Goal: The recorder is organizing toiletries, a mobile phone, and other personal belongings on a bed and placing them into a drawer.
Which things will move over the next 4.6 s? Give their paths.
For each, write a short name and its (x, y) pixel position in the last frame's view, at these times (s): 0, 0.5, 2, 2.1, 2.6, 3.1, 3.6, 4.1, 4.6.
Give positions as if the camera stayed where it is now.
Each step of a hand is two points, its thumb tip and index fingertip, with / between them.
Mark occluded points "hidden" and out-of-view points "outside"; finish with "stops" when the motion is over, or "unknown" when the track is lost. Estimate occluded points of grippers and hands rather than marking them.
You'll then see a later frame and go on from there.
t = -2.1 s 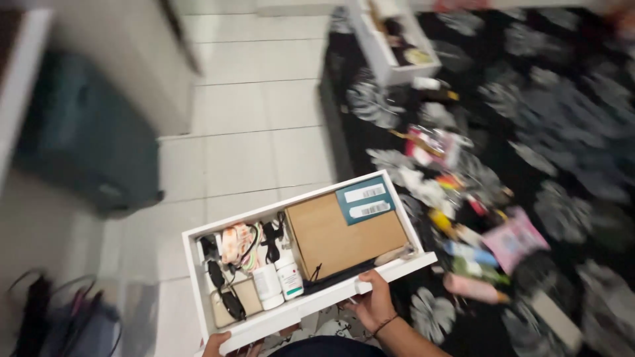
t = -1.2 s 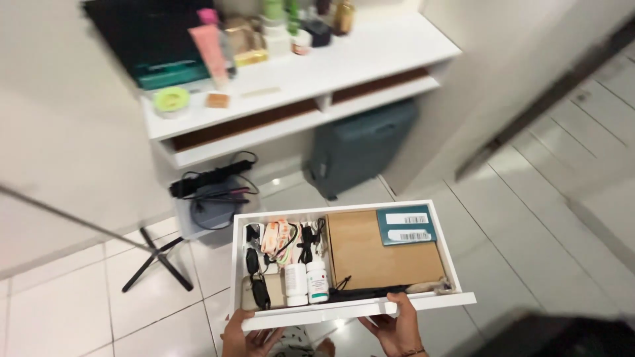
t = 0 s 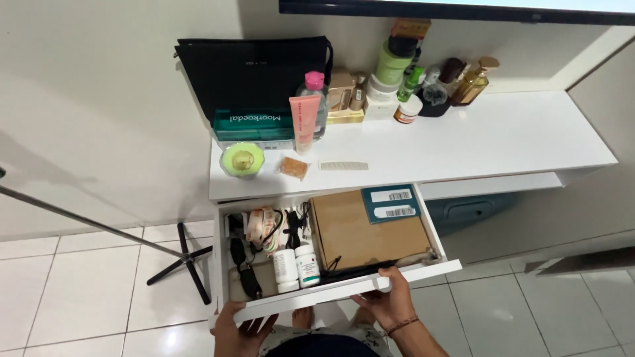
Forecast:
white drawer with cardboard box and pill bottles: (329, 248) (332, 241) (331, 199) stops
left hand: (240, 300)/(249, 301) (249, 291)/(253, 290) (250, 220)/(255, 214) (247, 218)/(252, 215) (245, 210)/(255, 209) (243, 209)/(254, 210) (248, 209)/(258, 210) (248, 217)/(258, 220) (249, 210)/(260, 210)
right hand: (383, 269)/(373, 274) (388, 259)/(379, 261) (405, 197)/(381, 198) (396, 200)/(377, 205) (397, 187)/(397, 198) (394, 194)/(391, 202) (396, 187)/(390, 196) (398, 197)/(388, 205) (397, 190)/(392, 198)

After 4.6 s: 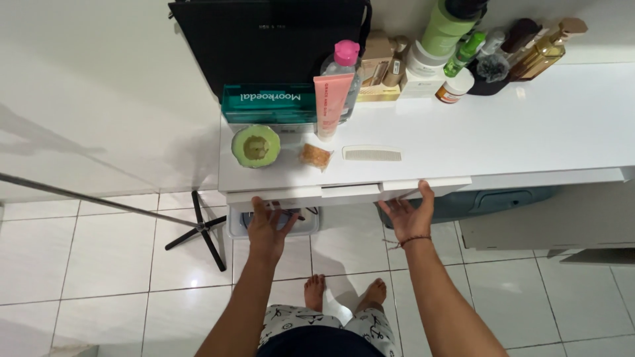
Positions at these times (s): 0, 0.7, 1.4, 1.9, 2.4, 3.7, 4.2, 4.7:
white drawer with cardboard box and pill bottles: (349, 192) (348, 192) (348, 192) (347, 201) (347, 208) (571, 261) (600, 232) (607, 213)
left hand: (255, 199)/(267, 196) (253, 198)/(269, 199) (262, 192)/(273, 193) (269, 218)/(269, 223) (264, 223)/(267, 230) (486, 300)/(470, 299) (529, 272)/(509, 273) (534, 254)/(527, 259)
right hand: (423, 184)/(415, 188) (421, 186)/(420, 192) (422, 180)/(413, 184) (425, 210)/(418, 207) (423, 216)/(412, 215) outside outside outside

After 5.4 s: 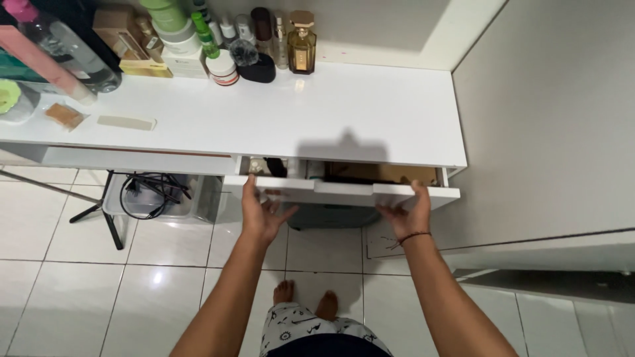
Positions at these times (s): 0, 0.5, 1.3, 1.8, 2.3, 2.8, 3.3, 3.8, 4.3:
white drawer with cardboard box and pill bottles: (340, 180) (339, 169) (335, 172) (306, 181) stops
left hand: (251, 177)/(263, 183) (238, 166)/(263, 165) (265, 172)/(279, 167) (265, 182)/(263, 166) (280, 302)/(280, 299) outside outside outside outside
right hand: (413, 183)/(402, 187) (403, 180)/(410, 182) (371, 312)/(364, 299) (302, 355)/(305, 341) outside outside outside outside outside

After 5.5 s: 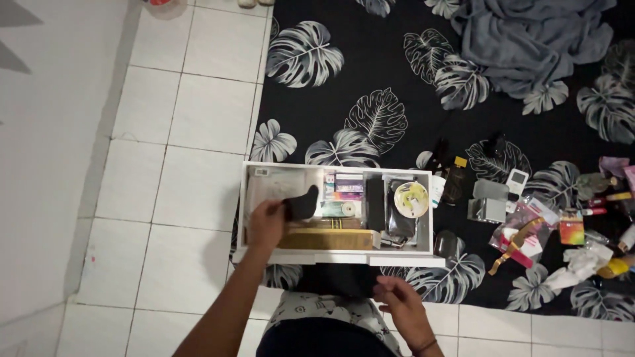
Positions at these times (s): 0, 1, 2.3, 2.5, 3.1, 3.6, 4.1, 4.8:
black hair dryer nozzle: (301, 205) (398, 237) outside outside outside outside outside outside
left hand: (281, 206)/(281, 204) (368, 243)/(377, 224) outside outside outside outside outside outside
right hand: (383, 290)/(379, 282) (380, 246)/(398, 216) outside outside outside outside outside outside

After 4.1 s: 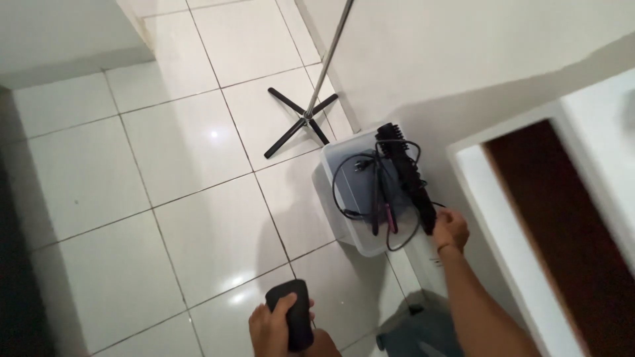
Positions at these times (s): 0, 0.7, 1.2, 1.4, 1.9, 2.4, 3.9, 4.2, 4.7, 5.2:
black hair dryer nozzle: (292, 311) (284, 313) (334, 265) (347, 252) (343, 322) outside hidden hidden hidden hidden
black hot air brush with cord: (408, 177) (421, 178) (428, 203) (424, 211) (414, 285) (299, 275) hidden hidden hidden hidden
left hand: (292, 294)/(300, 293) (285, 299)/(283, 298) (343, 255)/(342, 260) (355, 244)/(360, 241) (350, 313)/(360, 301) outside/(238, 346) unknown
right hand: (442, 213)/(440, 211) (418, 217)/(439, 213) (408, 246)/(429, 240) (404, 266)/(431, 257) (392, 344)/(419, 338) outside/(361, 317) unknown

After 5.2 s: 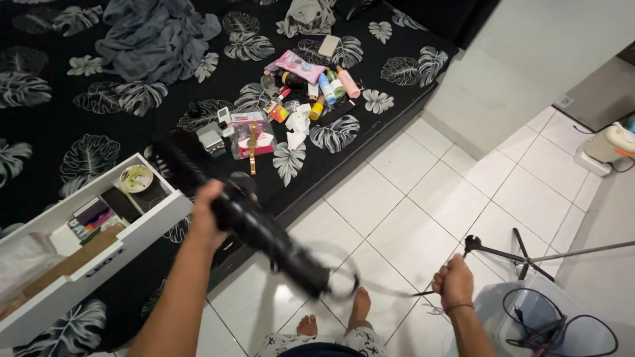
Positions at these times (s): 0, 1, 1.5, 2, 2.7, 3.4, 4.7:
black hair dryer nozzle: (241, 188) (229, 187) hidden hidden (264, 199) (281, 185) hidden
black hot air brush with cord: (243, 218) (200, 193) (273, 241) (274, 248) (259, 235) (283, 214) (324, 230)
left hand: (217, 184)/(236, 185) (170, 166)/(187, 167) (284, 216)/(283, 211) (284, 214)/(278, 218) (226, 190)/(256, 191) (234, 172)/(271, 177) (323, 209)/(305, 192)
right hand: (454, 254)/(452, 270) (381, 234)/(375, 241) (417, 117)/(409, 126) (546, 20)/(541, 63) (437, 189)/(427, 193) (381, 220)/(377, 236) (328, 268)/(333, 222)

